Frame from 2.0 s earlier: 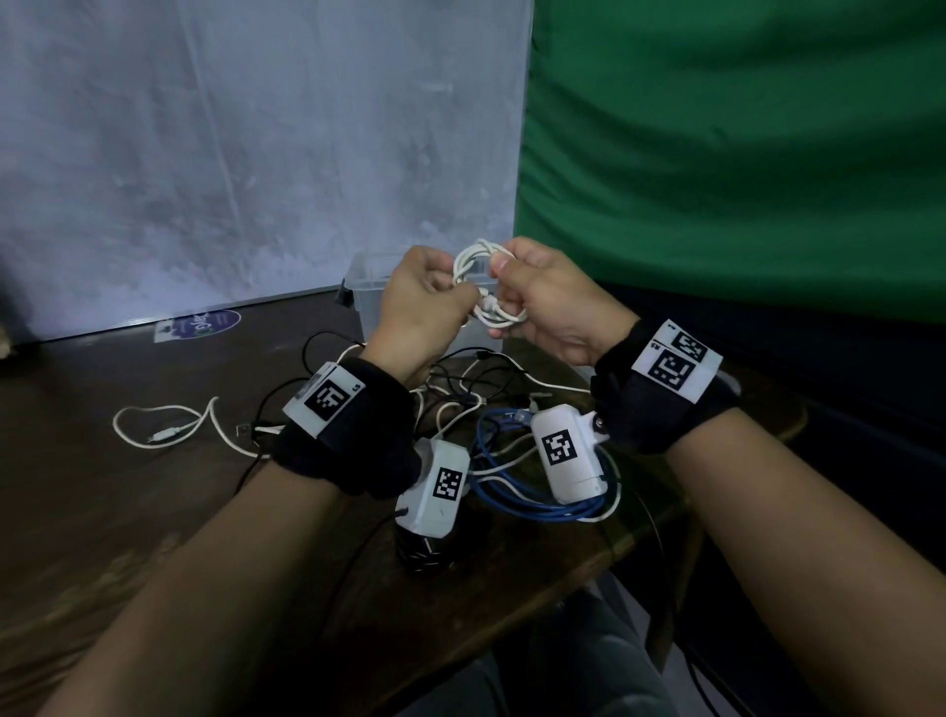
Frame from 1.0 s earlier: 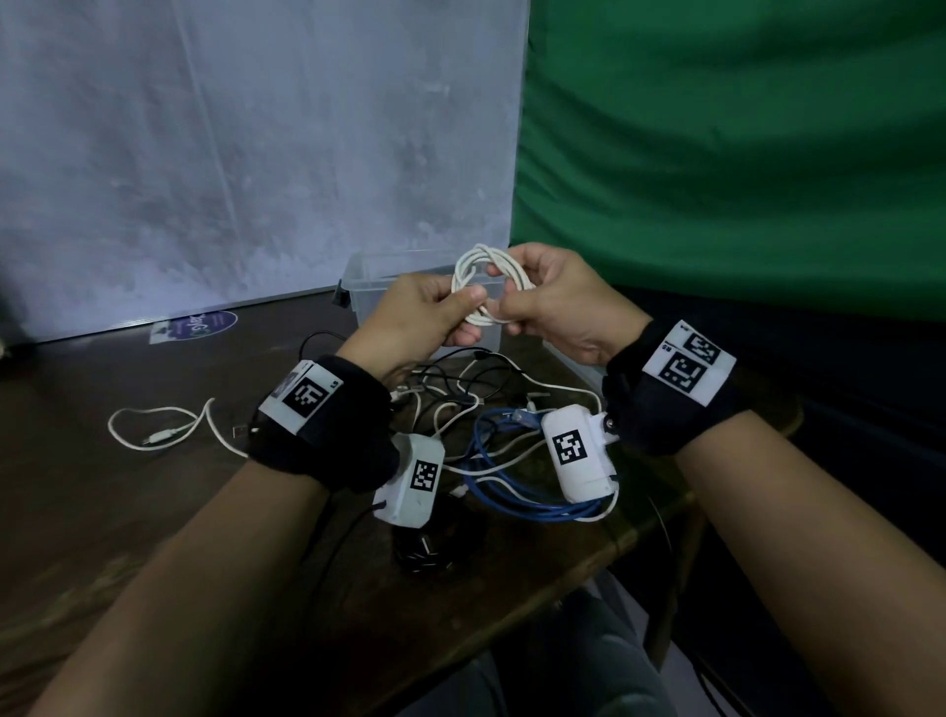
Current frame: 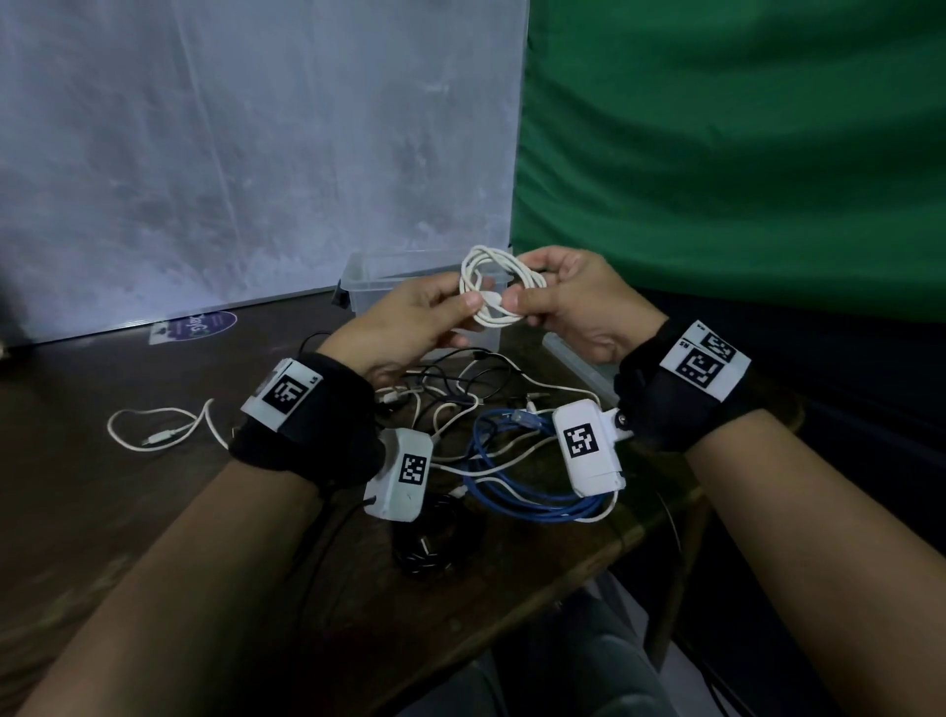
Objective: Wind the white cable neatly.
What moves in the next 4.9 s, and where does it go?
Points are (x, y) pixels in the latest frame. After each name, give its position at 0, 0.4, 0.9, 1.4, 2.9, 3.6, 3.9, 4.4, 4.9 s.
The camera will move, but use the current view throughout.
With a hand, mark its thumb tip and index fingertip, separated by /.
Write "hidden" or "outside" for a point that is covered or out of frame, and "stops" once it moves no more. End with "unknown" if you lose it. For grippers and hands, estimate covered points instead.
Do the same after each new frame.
coiled white USB cable: (497, 285) (496, 276) (499, 289) (491, 297) (489, 299) (470, 343) (469, 357) (473, 333) (479, 315)
left hand: (479, 293)/(499, 280) (472, 277)/(481, 295) (481, 298)/(492, 302) (481, 283)/(499, 305) (472, 301)/(481, 287) (474, 258)/(477, 320) (490, 304)/(481, 338) (476, 292)/(466, 301) (463, 266)/(481, 283)
right hand: (501, 303)/(506, 274) (500, 306)/(492, 268) (501, 307)/(495, 272) (500, 303)/(499, 277) (499, 297)/(484, 286) (490, 331)/(475, 317) (498, 333)/(487, 330) (499, 303)/(505, 273) (492, 307)/(498, 297)

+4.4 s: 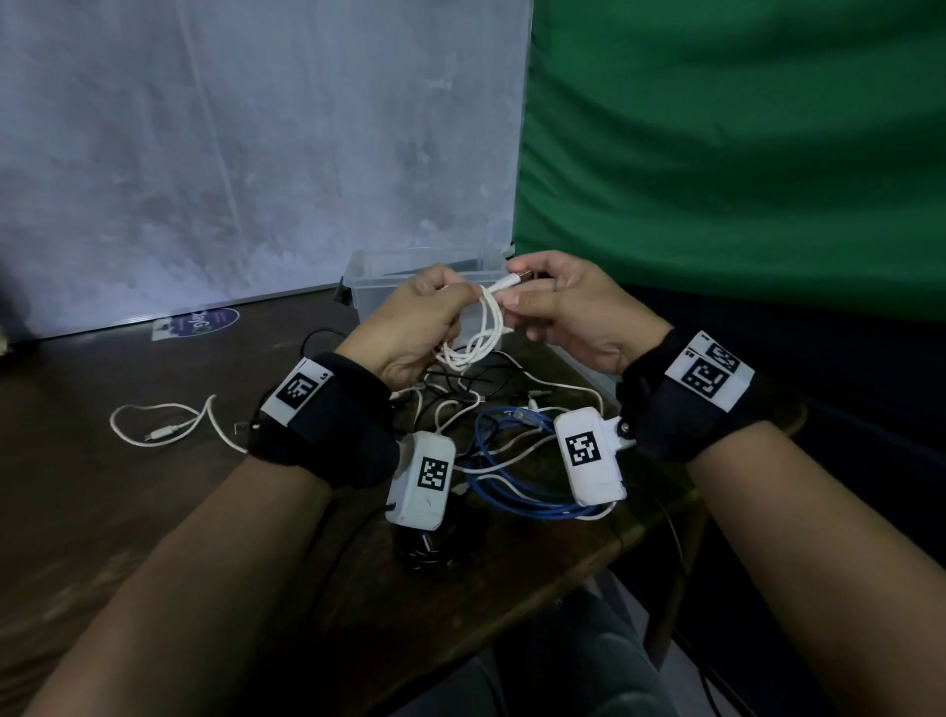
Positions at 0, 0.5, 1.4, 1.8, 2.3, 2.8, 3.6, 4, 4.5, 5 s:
coiled white USB cable: (475, 330) (481, 312) (488, 346) (498, 352) (498, 354) (494, 365) (496, 350) (495, 347) (493, 349) (502, 346)
left hand: (478, 289)/(468, 298) (466, 262)/(483, 279) (456, 301)/(466, 310) (474, 291)/(496, 297) (490, 327)/(497, 321) (481, 327)/(479, 340) (476, 311)/(480, 321) (461, 318)/(481, 326) (463, 305)/(480, 302) (482, 321)/(494, 320)
right hand: (501, 300)/(507, 270) (495, 304)/(500, 294) (495, 323)/(487, 314) (495, 331)/(492, 319) (499, 334)/(507, 319) (501, 338)/(499, 334) (496, 331)/(499, 327) (499, 331)/(501, 320) (499, 337)/(500, 324) (498, 323)/(498, 307)

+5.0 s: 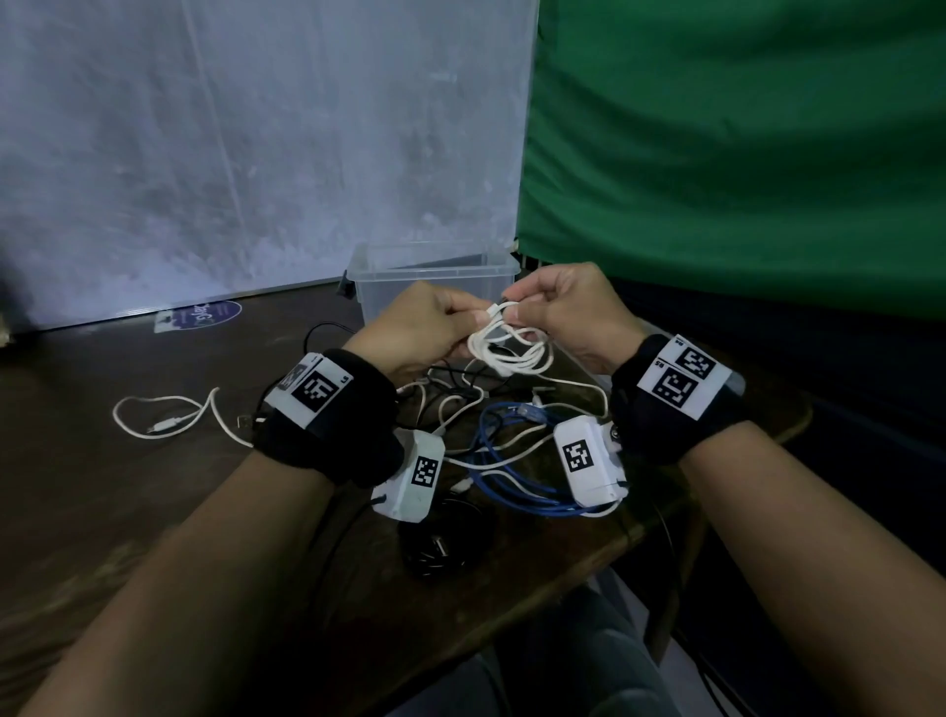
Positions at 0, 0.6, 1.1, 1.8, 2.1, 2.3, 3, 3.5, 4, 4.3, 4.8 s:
coiled white USB cable: (508, 342) (503, 338) (484, 336) (489, 323) (491, 323) (496, 333) (498, 333) stops
left hand: (488, 316)/(500, 315) (482, 319)/(492, 318) (473, 298)/(481, 299) (483, 291)/(486, 274) (477, 281)/(495, 278) (482, 284)/(495, 289) (489, 314)/(508, 283) (488, 305)/(508, 285) (501, 291)/(519, 287) (490, 310)/(514, 295) (497, 298)/(496, 313)
right hand: (504, 318)/(504, 302) (509, 295)/(510, 297) (500, 325)/(511, 298) (511, 302)/(505, 291) (507, 317)/(501, 291) (505, 318)/(495, 293) (509, 312)/(510, 289) (508, 325)/(498, 319) (509, 309)/(499, 293) (513, 316)/(499, 302) (504, 314)/(504, 307)

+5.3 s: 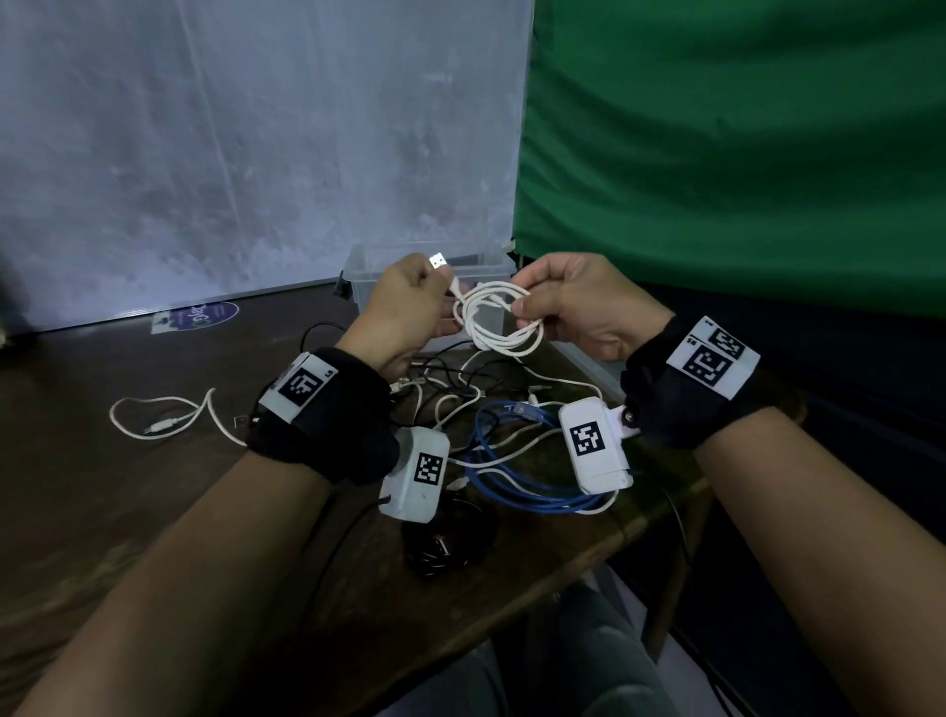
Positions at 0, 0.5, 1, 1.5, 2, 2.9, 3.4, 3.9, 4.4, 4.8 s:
coiled white USB cable: (500, 318) (493, 304) (492, 300) (491, 302) (489, 299) (508, 292) (503, 296) (508, 306) (502, 320) (506, 317)
left hand: (447, 266)/(453, 281) (420, 256)/(435, 262) (478, 271)/(490, 273) (474, 266)/(490, 289) (467, 254)/(473, 287) (443, 245)/(464, 262) (438, 248)/(463, 242) (490, 281)/(495, 285) (484, 294)/(487, 295) (480, 284)/(476, 290)
right hand: (512, 314)/(511, 292) (513, 311)/(501, 305) (504, 298)/(490, 281) (498, 280)/(490, 292) (496, 259)/(498, 285) (521, 243)/(508, 273) (518, 270)/(516, 282) (520, 285)/(515, 277) (500, 294)/(505, 286) (508, 277)/(506, 288)

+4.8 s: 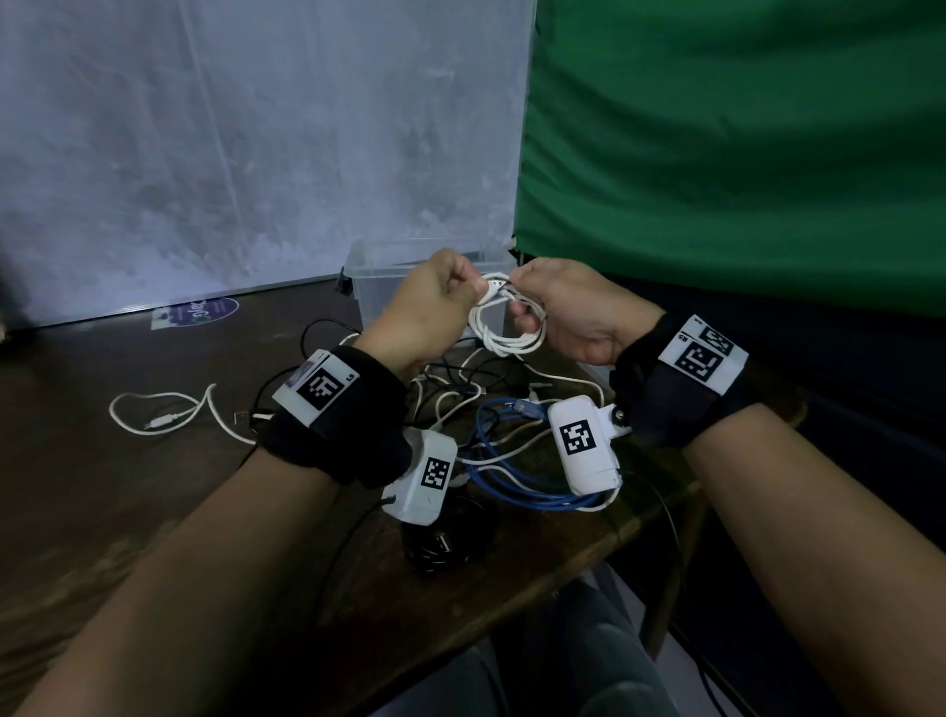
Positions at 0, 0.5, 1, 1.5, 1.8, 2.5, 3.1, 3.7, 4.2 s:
coiled white USB cable: (507, 313) (508, 321) (505, 322) (513, 314) (521, 297) (523, 296) (518, 287) (512, 305) (502, 319)
left hand: (481, 281)/(478, 286) (483, 290)/(468, 291) (491, 317)/(482, 307) (472, 294)/(491, 286) (484, 318)/(495, 317) (447, 288)/(444, 299) (465, 261)/(474, 262) (475, 261)/(502, 262) (488, 295)/(478, 293)
right hand: (510, 274)/(507, 284) (509, 281)/(513, 286) (507, 281)/(505, 286) (520, 275)/(519, 280) (531, 258)/(528, 264) (524, 267)/(522, 268) (526, 258)/(522, 258) (517, 277)/(517, 281) (507, 284)/(507, 290)

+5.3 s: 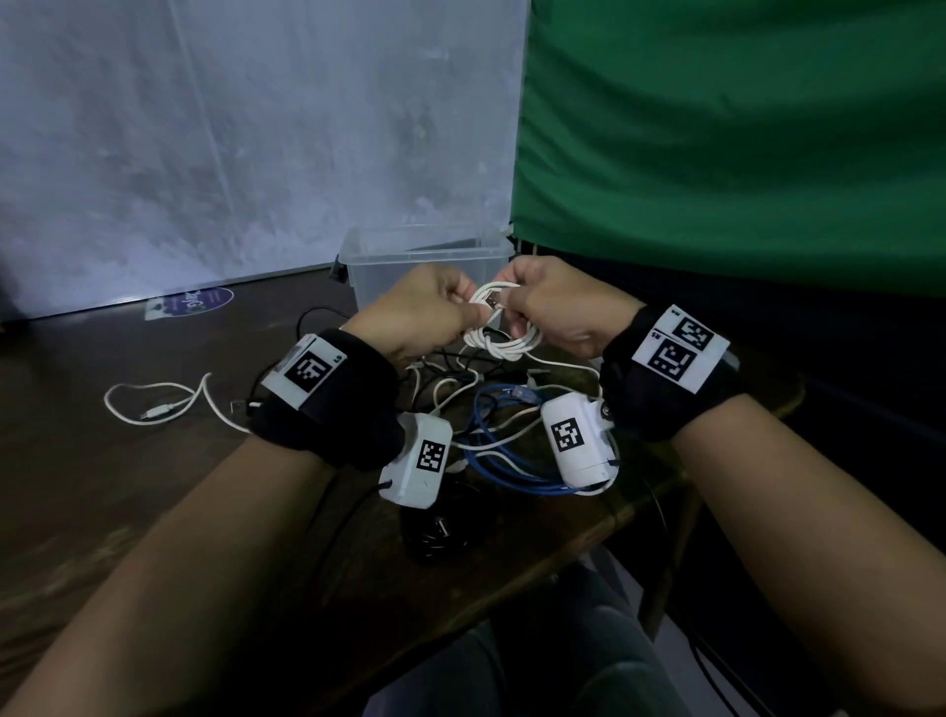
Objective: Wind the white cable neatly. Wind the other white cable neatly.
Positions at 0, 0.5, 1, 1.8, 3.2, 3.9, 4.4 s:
coiled white USB cable: (501, 321) (499, 317) (489, 314) (503, 310) (385, 452) (381, 466) (381, 466)
loose white cable: (568, 365) (568, 365) (568, 365) (568, 365) (490, 398) (478, 313) (469, 255)
blue cable: (517, 448) (517, 448) (517, 448) (517, 448) (517, 448) (517, 448) (516, 365)
left hand: (490, 312)/(483, 310) (481, 300)/(475, 304) (476, 301)/(463, 297) (477, 307)/(479, 290) (371, 446)/(374, 459) (426, 303)/(427, 320) (392, 276)/(393, 292)
right hand: (502, 299)/(491, 301) (500, 297)/(500, 308) (494, 295)/(493, 295) (504, 299)/(509, 291) (488, 404)/(489, 411) (469, 322)/(481, 339) (513, 259)/(519, 302)

